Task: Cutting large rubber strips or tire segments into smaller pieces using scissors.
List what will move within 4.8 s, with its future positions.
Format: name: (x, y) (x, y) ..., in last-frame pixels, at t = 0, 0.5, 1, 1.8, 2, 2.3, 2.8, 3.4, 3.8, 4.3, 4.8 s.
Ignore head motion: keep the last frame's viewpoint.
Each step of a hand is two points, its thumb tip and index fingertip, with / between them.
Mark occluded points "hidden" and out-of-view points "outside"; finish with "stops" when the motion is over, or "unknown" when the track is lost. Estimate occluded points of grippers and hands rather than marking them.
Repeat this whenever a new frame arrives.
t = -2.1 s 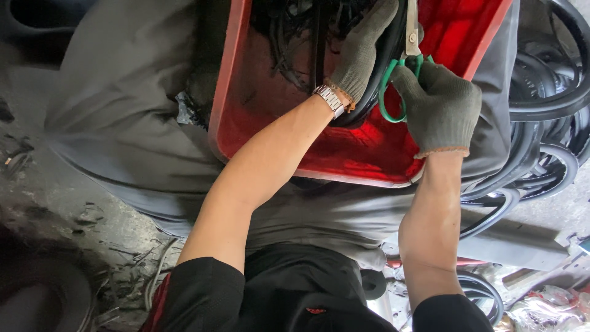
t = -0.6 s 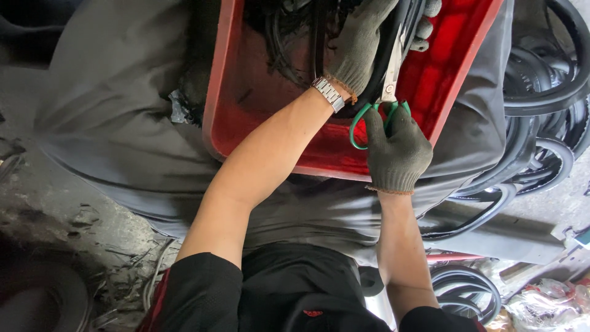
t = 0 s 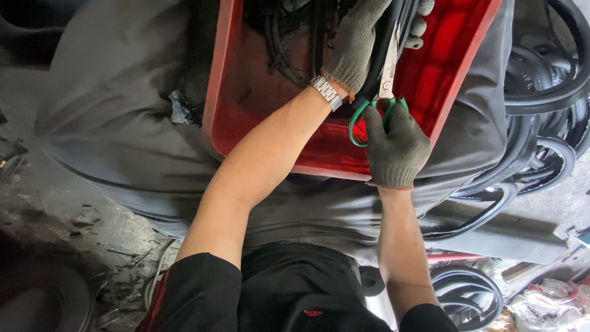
green-handled scissors: (386, 90) (386, 86) (388, 80) (396, 70) (400, 64) (403, 58) (381, 85) (390, 95) (387, 98) (386, 92) (385, 90)
black rubber ring: (382, 44) (379, 45) (378, 47) (380, 52) (382, 52) (382, 51) (367, 49) (381, 44) stops
left hand: (375, 15)/outside (377, 3)/outside (379, 17)/outside (382, 6)/(404, 1) (384, 7)/(405, 5) (381, 8)/(404, 4) outside/(369, 7) (371, 17)/(370, 12) (371, 13)/(381, 2) (373, 5)/(388, 6) (374, 8)/(392, 7)
right hand: (366, 107)/(384, 102) (366, 102)/(384, 98) (369, 97)/(384, 96) (379, 87)/(394, 100) (383, 83)/(399, 100) (389, 76)/(403, 90) (366, 103)/(379, 110) (373, 110)/(385, 107) (368, 112)/(385, 110) (366, 107)/(385, 103) (366, 104)/(384, 101)

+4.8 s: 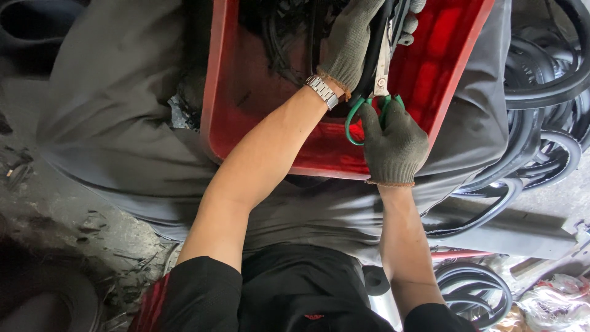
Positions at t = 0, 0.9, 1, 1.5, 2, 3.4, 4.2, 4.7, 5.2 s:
green-handled scissors: (381, 89) (387, 76) (389, 74) (394, 68) (400, 58) (380, 93) (386, 94) (404, 81) (378, 89)
black rubber ring: (376, 41) (376, 45) (377, 44) (379, 48) (381, 50) (366, 41) (365, 39) (370, 39) (355, 36)
left hand: (368, 5)/(387, 4) (376, 5)/(394, 4) (376, 9)/(391, 4) (378, 7)/(401, 3) (383, 6)/(402, 3) (355, 7)/outside (346, 22)/(356, 15) outside (335, 7)/outside
right hand: (362, 104)/(380, 100) (369, 94)/(383, 93) (371, 93)/(384, 94) (378, 86)/(392, 99) (383, 78)/(401, 96) (384, 113)/(388, 104) (390, 113)/(367, 116) (410, 96)/(385, 98) (383, 108)/(368, 109)

